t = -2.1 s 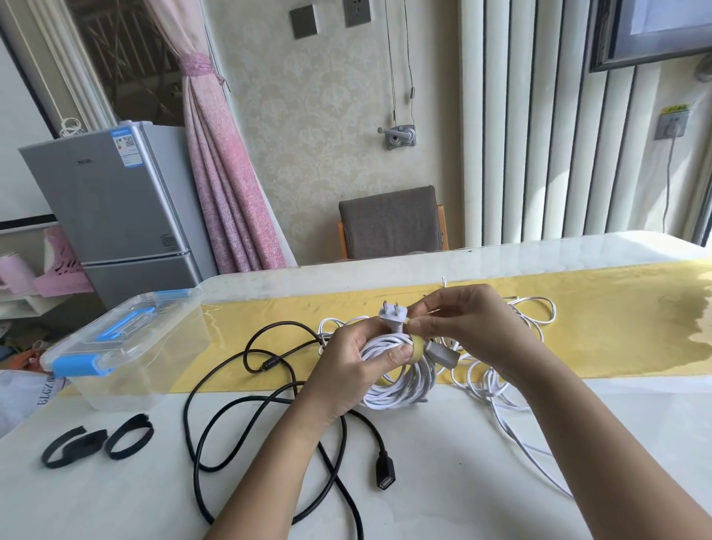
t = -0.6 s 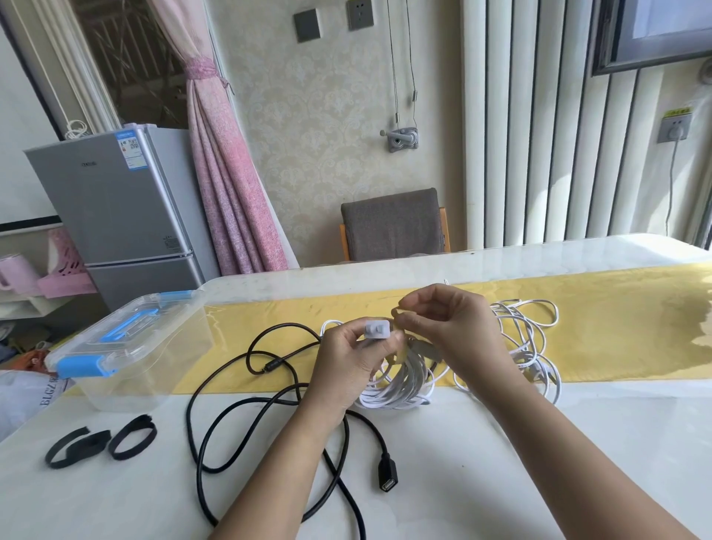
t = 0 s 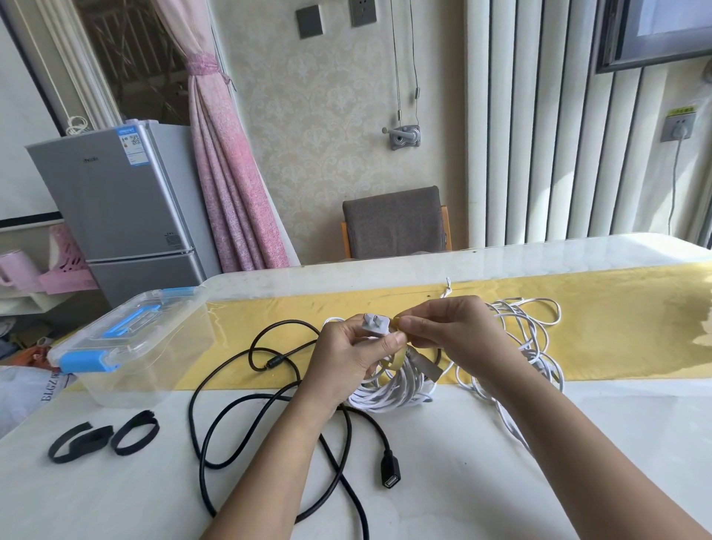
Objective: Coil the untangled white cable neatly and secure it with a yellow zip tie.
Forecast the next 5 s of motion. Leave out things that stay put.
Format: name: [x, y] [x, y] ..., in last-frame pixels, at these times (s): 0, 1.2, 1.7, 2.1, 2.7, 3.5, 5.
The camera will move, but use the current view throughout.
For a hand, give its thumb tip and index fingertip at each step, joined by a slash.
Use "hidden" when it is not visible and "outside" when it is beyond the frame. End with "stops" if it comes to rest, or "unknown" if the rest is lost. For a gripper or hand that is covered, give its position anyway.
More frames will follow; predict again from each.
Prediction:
coiled white cable: [394, 376] [392, 378] [393, 382] [391, 376] [397, 378] [382, 390] [401, 368]
yellow cable tie: hidden hidden [386, 340] [380, 340] [396, 329] hidden hidden
left hand: [400, 335]/[394, 345] [395, 341]/[390, 357] [376, 327]/[380, 339] [375, 317]/[375, 334] [380, 320]/[386, 337] [383, 320]/[384, 341] [407, 337]/[404, 320]
right hand: [398, 325]/[396, 323] [400, 333]/[402, 326] [390, 322]/[399, 316] [378, 334]/[382, 319] [387, 332]/[399, 333] [373, 385]/[365, 388] [398, 322]/[401, 334]

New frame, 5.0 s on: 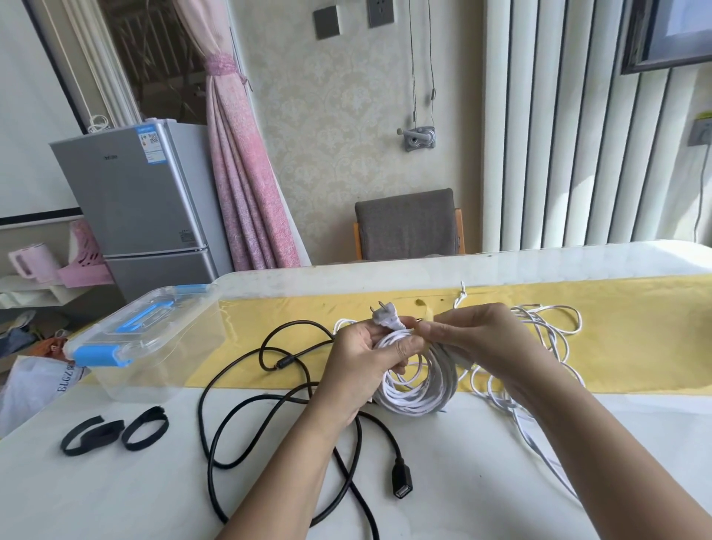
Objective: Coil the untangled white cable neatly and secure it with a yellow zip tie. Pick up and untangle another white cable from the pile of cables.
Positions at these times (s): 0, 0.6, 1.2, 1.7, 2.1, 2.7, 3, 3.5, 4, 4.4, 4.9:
coiled white cable: [415, 374] [412, 369] [406, 365] [416, 363] [399, 357] [302, 376] [132, 452] [84, 505] [117, 471] stops
yellow cable tie: hidden hidden hidden [424, 346] [390, 350] [336, 355] [176, 421] [130, 482] stops
tangled white cable: [345, 326] [345, 326] [345, 326] [345, 326] [345, 326] [345, 326] [345, 326] [345, 326] [345, 326] [396, 362] [438, 355]
left hand: [422, 341]/[418, 324] [417, 354]/[413, 325] [407, 350]/[406, 315] [413, 347]/[418, 315] [390, 347]/[397, 326] [288, 352]/[302, 336] [130, 428]/[160, 406] [96, 470]/[107, 467] [236, 368]/[260, 362] [334, 350]/[355, 325] [372, 346]/[371, 347]
right hand: [414, 326]/[416, 338] [407, 326]/[417, 326] [408, 322]/[407, 334] [418, 334]/[404, 358] [399, 335]/[380, 355] [340, 371]/[329, 370] outside/[246, 464] [303, 519]/[289, 459] [391, 373]/[396, 336] [432, 332]/[419, 346] [490, 336]/[506, 354]

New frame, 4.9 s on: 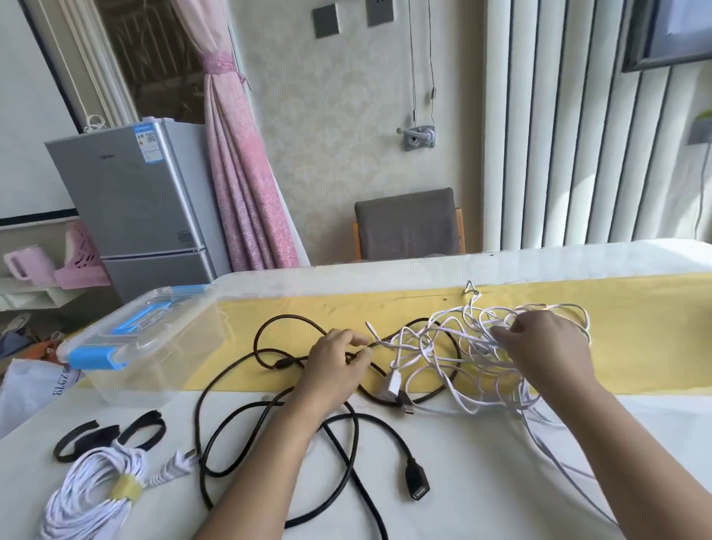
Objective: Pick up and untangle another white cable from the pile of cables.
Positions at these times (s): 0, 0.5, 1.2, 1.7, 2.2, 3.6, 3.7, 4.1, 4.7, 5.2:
tangled white cable: [445, 356] [434, 353] [424, 349] [419, 347] [422, 344] [444, 365] [444, 372] [445, 353] [438, 376] [430, 326]
left hand: [375, 347]/[375, 348] [386, 353]/[403, 345] [399, 342]/[402, 338] [373, 350]/[382, 342] [385, 335]/[382, 323] [351, 357]/[380, 352] [398, 354]/[412, 346] [398, 336]/[401, 351] [425, 360]/[416, 361] [348, 345]/[356, 313]
right hand: [497, 336]/[514, 354] [447, 320]/[415, 301] [413, 331]/[415, 338] [425, 320]/[419, 330] [409, 321]/[406, 321] [558, 276]/[570, 284] [540, 279]/[542, 286] [552, 273]/[532, 280] [417, 344]/[417, 348] [654, 235]/[629, 247]

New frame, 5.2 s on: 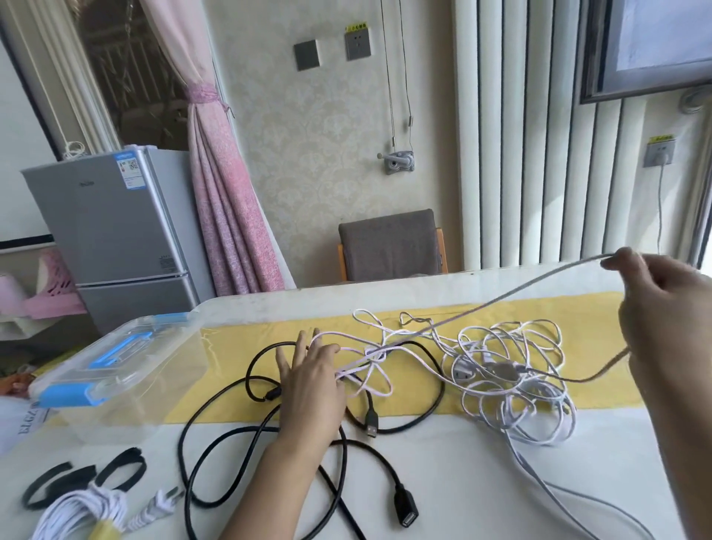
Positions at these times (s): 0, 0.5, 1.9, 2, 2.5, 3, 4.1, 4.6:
tangled white cable: [412, 351] [386, 366] [500, 371] [495, 371] [493, 366] [463, 356] [483, 381] [480, 370]
left hand: [334, 370]/[341, 338] [351, 385]/[369, 363] [482, 365]/[487, 346] [486, 365]/[508, 368] [430, 328]/[446, 335] [442, 333]/[474, 362] [440, 337]/[453, 358] [378, 311]/[369, 340]
right hand: [611, 258]/[591, 268] [402, 362]/[390, 357] [505, 265]/[523, 303] [516, 257]/[533, 294] [527, 265]/[534, 302] [484, 311]/[494, 340] [474, 354]/[454, 365] [574, 314]/[572, 316]

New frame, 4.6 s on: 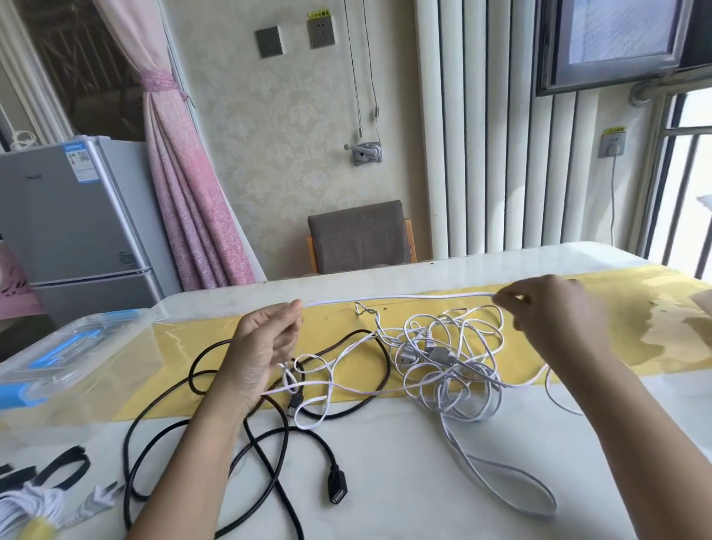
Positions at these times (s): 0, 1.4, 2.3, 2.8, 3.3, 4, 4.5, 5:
tangled white cable: [412, 354] [407, 363] [407, 360] [411, 353] [418, 355] [372, 366] [374, 382] [375, 389]
left hand: [308, 302]/[303, 329] [349, 322]/[320, 354] [373, 331]/[372, 339] [336, 328]/[304, 352] [348, 334]/[327, 354] [232, 282]/[225, 306] [347, 326]/[326, 360] [380, 358]/[364, 369]
right hand: [503, 299]/[502, 301] [409, 320]/[418, 354] [418, 311]/[405, 312] [494, 253]/[494, 294] [484, 307]/[461, 282] [538, 228]/[520, 269] [403, 329]/[395, 309] [372, 365]/[388, 359]

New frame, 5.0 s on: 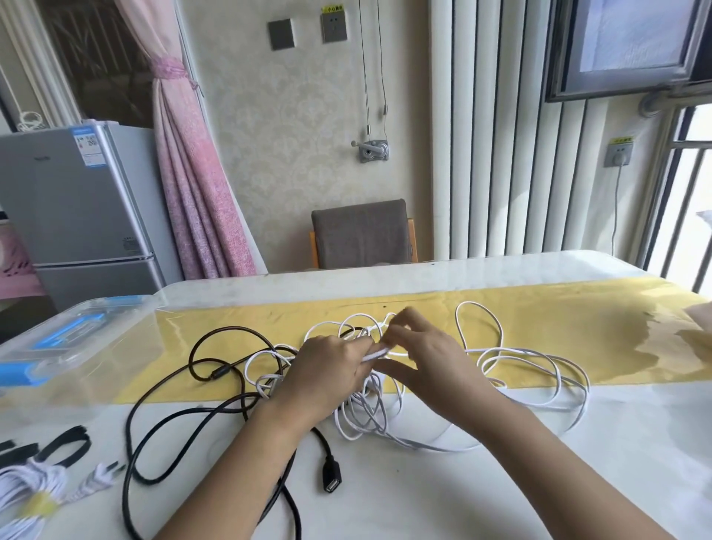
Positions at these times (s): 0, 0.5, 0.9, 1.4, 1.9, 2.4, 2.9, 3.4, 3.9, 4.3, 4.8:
tangled white cable: [373, 384] [382, 371] [393, 366] [400, 363] [378, 368] [362, 368] [358, 362] [380, 374] [364, 371] [352, 367] [354, 364]
left hand: [379, 355]/[362, 364] [267, 331]/[269, 331] [325, 304]/[314, 341] [409, 342]/[403, 373] [350, 312]/[357, 312] [320, 292]/[333, 285] [326, 312]/[341, 336] [374, 335]/[368, 379] [311, 300]/[289, 311] [282, 292]/[286, 276] [317, 305]/[332, 323]
right hand: [370, 361]/[387, 356] [580, 235]/[576, 283] [491, 257]/[473, 280] [414, 306]/[421, 329] [409, 326]/[404, 332] [364, 374]/[372, 382] [338, 397]/[347, 404] [416, 302]/[399, 285] [423, 317]/[411, 309] [365, 368]/[356, 366] [351, 391]/[354, 400]

